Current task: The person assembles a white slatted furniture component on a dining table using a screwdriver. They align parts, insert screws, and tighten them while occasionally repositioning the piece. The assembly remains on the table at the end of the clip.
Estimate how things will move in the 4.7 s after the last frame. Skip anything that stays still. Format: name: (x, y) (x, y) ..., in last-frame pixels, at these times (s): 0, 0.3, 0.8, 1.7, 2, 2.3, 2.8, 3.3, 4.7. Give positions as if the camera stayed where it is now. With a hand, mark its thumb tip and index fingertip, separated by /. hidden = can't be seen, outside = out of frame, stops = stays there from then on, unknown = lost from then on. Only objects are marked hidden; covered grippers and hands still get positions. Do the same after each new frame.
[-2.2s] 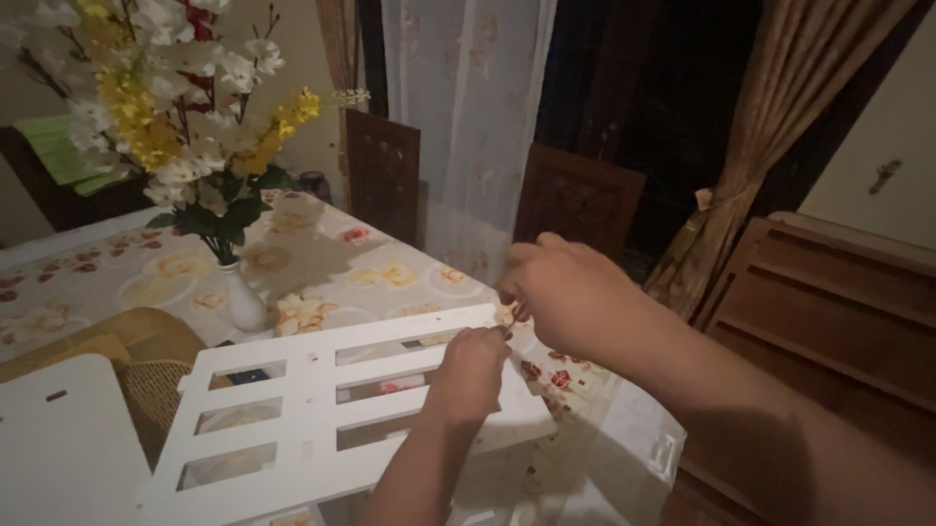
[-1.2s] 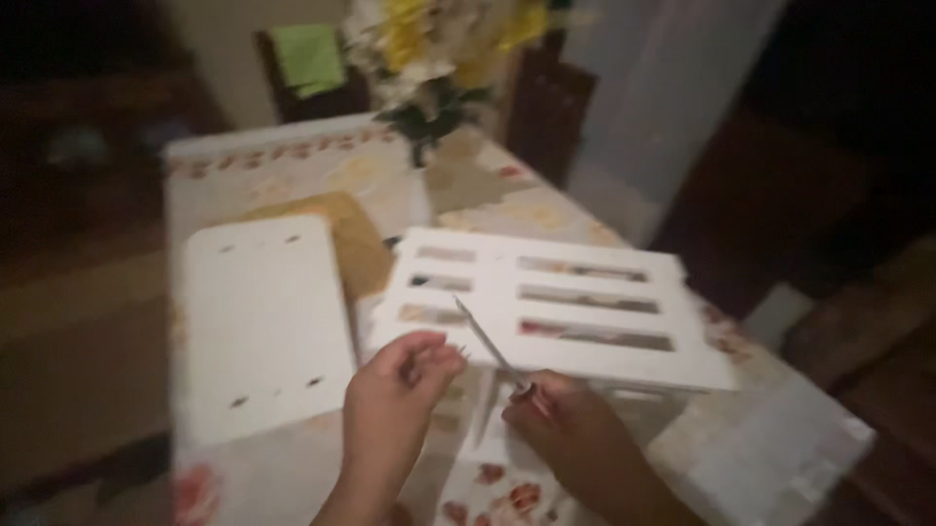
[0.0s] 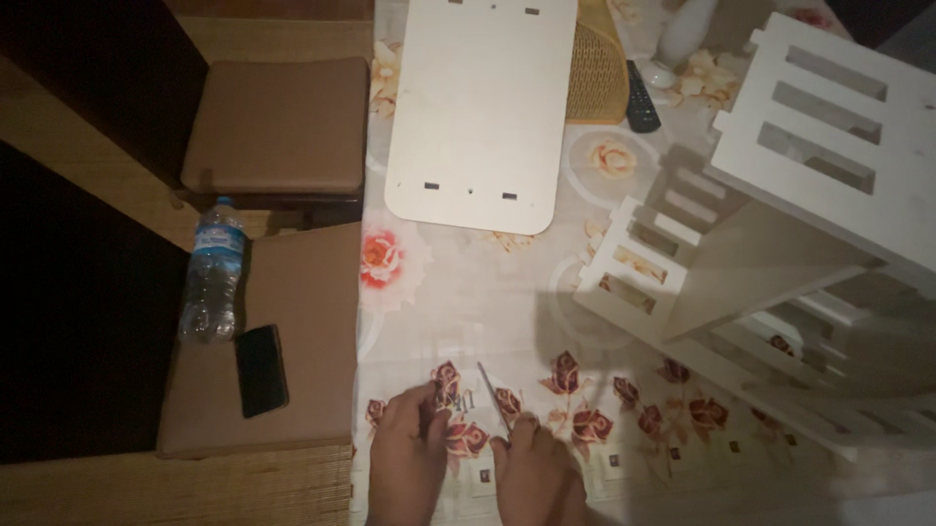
red and white handled screwdriver: (503, 412) (501, 416) (528, 435) hidden hidden hidden hidden hidden hidden
white slatted rack: (797, 241) (797, 241) (797, 241) (867, 268) (876, 282) (876, 284) (864, 282) (831, 268) (846, 256)
left hand: (444, 417)/(430, 387) (441, 418)/(428, 387) (457, 344)/(449, 298) (763, 224)/(764, 191) (827, 295)/(828, 262) outside outside outside (914, 174)/(922, 139)
right hand: (493, 445)/(524, 415) (492, 444)/(523, 409) (590, 373)/(630, 328) (813, 211)/(858, 134) (835, 224)/(847, 134) (830, 221)/(841, 120) (814, 259)/(826, 131) outside (918, 366)/(926, 302)

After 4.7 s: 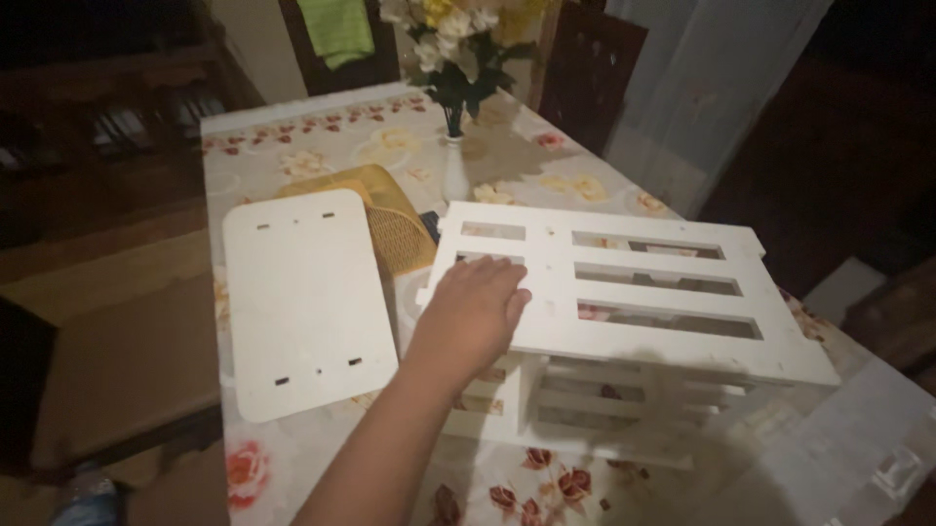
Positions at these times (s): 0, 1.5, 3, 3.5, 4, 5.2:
red and white handled screwdriver: hidden (803, 131) (790, 148) (805, 148) (780, 148) (799, 140)
white slatted rack: (614, 310) (572, 313) (574, 321) (571, 302) stops
left hand: (524, 296)/(523, 273) (689, 219)/(692, 211) (702, 230)/(698, 222) stops
right hand: (613, 403)/(598, 357) (791, 114)/(800, 92) (754, 123)/(758, 143) (737, 108)/(734, 95) (759, 149)/(732, 140) (759, 118)/(750, 107)

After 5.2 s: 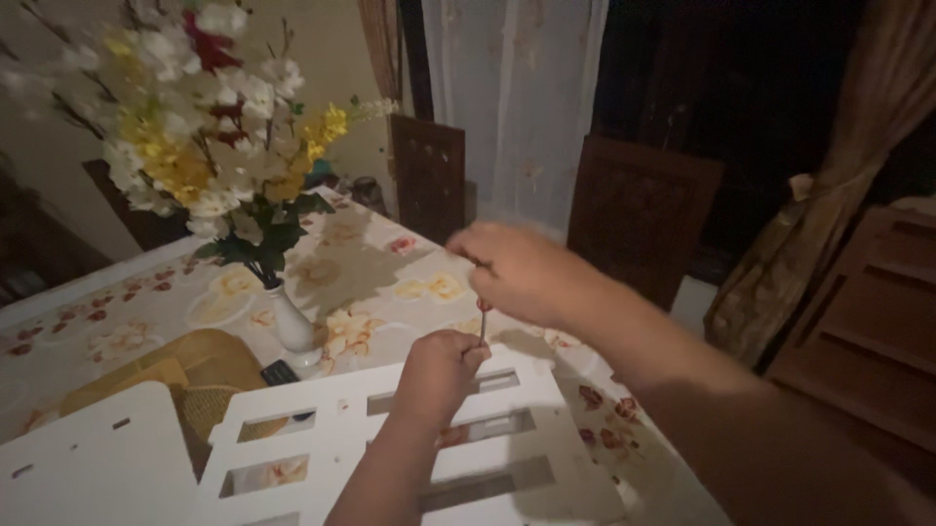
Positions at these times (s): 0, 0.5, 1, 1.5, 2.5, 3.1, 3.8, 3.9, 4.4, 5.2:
right hand: (471, 270)/(470, 254) (482, 268)/(489, 274) (471, 275)/(452, 262) (497, 268)/(486, 260) (489, 276)/(457, 271) (465, 253)/(456, 253) (460, 248)/(476, 249) (469, 253)/(461, 248) (441, 255)/(454, 227) (447, 272)/(457, 243)

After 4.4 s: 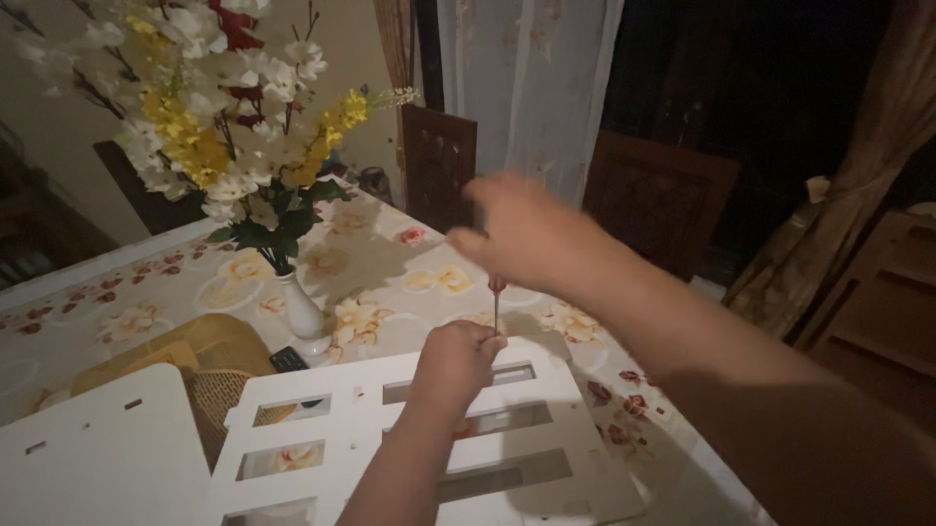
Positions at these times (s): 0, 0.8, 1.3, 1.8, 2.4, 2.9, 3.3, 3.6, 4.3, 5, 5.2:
red and white handled screwdriver: (496, 285) (494, 282) (498, 299) (499, 283) (503, 278) (498, 313) (503, 298) (500, 297) (506, 278) (497, 287) (495, 290)
right hand: (464, 241)/(477, 214) (469, 259)/(478, 231) (498, 272)/(474, 269) (471, 244)/(503, 267) (464, 244)/(488, 212) (506, 284)/(481, 289) (477, 253)/(494, 215) (489, 263)/(505, 264) (504, 240)/(525, 248) (483, 243)/(509, 265) (485, 254)/(499, 274)

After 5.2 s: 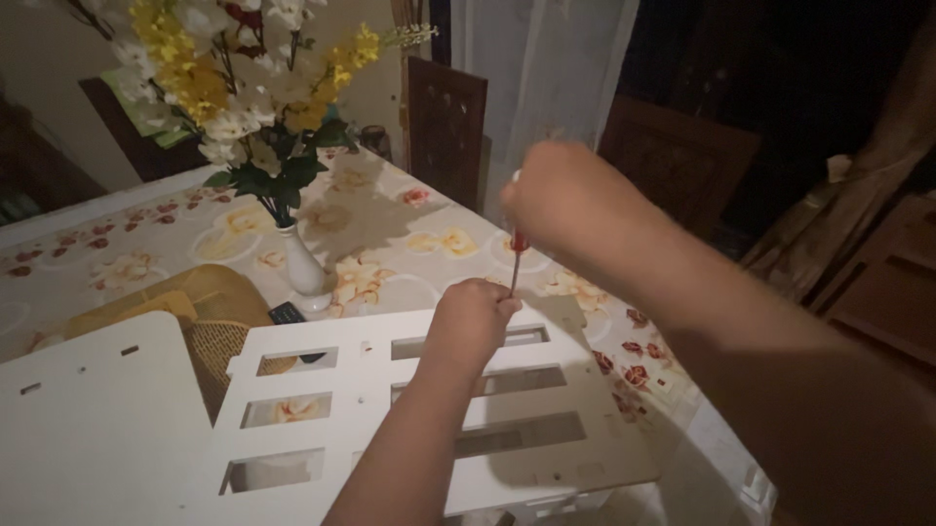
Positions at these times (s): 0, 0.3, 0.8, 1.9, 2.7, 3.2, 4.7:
red and white handled screwdriver: (519, 243) (516, 252) (518, 250) (517, 236) (510, 243) (515, 225) (519, 222)
right hand: (512, 204)/(524, 226) (512, 228)/(485, 225) (514, 218)/(530, 216) (512, 210)/(494, 169) (493, 198)/(474, 193) (487, 181)/(522, 142) (503, 185)/(537, 147)

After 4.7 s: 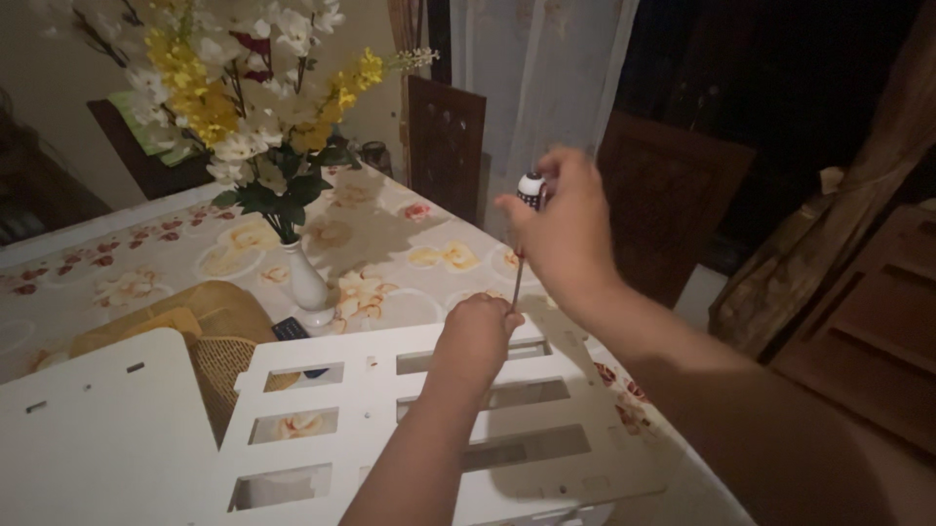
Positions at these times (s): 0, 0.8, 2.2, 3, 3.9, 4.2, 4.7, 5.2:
red and white handled screwdriver: (524, 238) (529, 237) (527, 251) (545, 240) (536, 262) (539, 255) stops
right hand: (508, 202)/(540, 164) (512, 181)/(536, 163) (515, 210)/(514, 185) (541, 199)/(549, 191) (511, 209)/(535, 171) (544, 224)/(527, 189) (520, 191)/(550, 160) (546, 238)/(505, 198)

